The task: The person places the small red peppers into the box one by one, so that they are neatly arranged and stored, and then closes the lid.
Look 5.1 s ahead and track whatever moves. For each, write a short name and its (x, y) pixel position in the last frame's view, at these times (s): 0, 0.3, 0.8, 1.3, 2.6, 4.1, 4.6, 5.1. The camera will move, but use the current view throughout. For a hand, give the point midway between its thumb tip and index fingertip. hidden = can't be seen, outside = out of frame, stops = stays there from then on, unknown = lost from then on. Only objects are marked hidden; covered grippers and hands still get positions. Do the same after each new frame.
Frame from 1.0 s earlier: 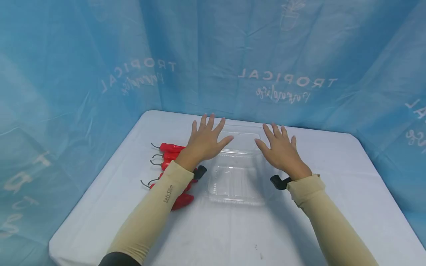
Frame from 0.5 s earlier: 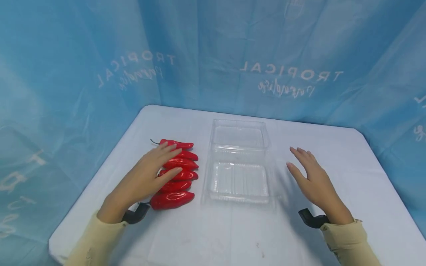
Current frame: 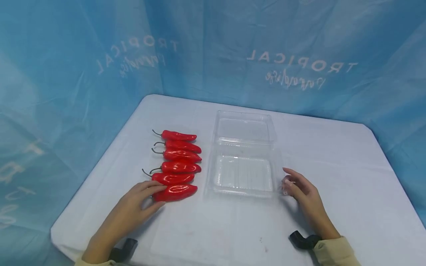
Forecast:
red chili pepper: (175, 193) (175, 193) (175, 192) (181, 179) (249, 182) (250, 186) stops
left hand: (161, 196) (162, 197) (160, 194) (165, 181) (237, 180) (206, 168) (167, 177) (166, 185)

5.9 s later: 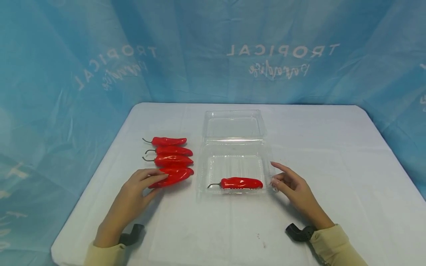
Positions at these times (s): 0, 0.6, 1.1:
red chili pepper: (170, 179) (186, 167) (205, 163)
left hand: (159, 185) (177, 173) (196, 168)

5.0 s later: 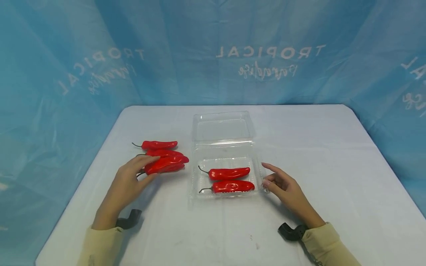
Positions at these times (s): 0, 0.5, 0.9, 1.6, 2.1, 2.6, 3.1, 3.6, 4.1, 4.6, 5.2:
red chili pepper: (167, 162) (192, 156) (211, 152) (225, 156) (231, 162) stops
red chili pepper: (170, 168) (170, 168) (170, 168) (170, 168) (170, 168) (170, 168) (170, 168) (170, 168) (165, 167) (166, 165) (175, 159)
left hand: (155, 168) (181, 160) (199, 157) (214, 161) (220, 164) (220, 165) (188, 157) (156, 170) (152, 168) (153, 170) (162, 165)

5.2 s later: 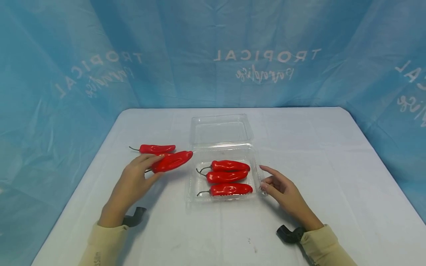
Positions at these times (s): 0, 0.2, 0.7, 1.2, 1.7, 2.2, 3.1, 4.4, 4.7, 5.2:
red chili pepper: (172, 162) (180, 163) (206, 165) (227, 173) (235, 185) (232, 181) stops
red chili pepper: (163, 158) (163, 158) (163, 158) (163, 158) (163, 158) (163, 158) (163, 158) (163, 159) (170, 155) (181, 150)
left hand: (160, 168) (167, 168) (193, 170) (212, 177) (220, 187) (215, 182) (161, 163) (154, 164) (160, 158) (171, 152)

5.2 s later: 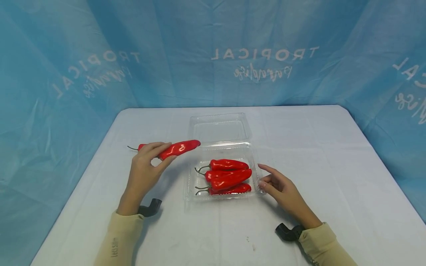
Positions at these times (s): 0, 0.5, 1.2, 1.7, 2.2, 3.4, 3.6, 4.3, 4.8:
red chili pepper: (179, 149) (201, 155) (221, 163) (228, 169) stops
red chili pepper: (142, 147) (142, 147) (142, 147) (142, 147) (142, 147) (142, 147) (142, 147) (157, 146) (157, 144)
left hand: (170, 151) (190, 157) (210, 164) (217, 169) (212, 165) (160, 147) (152, 146) (148, 152) (147, 150)

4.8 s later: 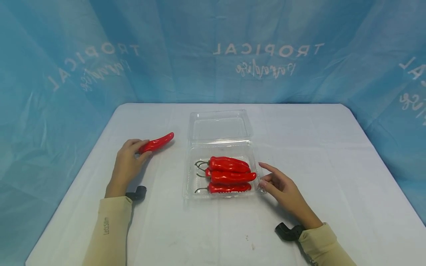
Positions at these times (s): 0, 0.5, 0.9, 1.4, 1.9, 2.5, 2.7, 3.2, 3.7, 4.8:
red chili pepper: (157, 143) (169, 137) (192, 139) (210, 142) (224, 151) (228, 153) stops
left hand: (146, 148) (157, 141) (178, 142) (197, 145) (211, 153) (213, 153) (205, 146) (180, 130) (186, 130) (181, 136)

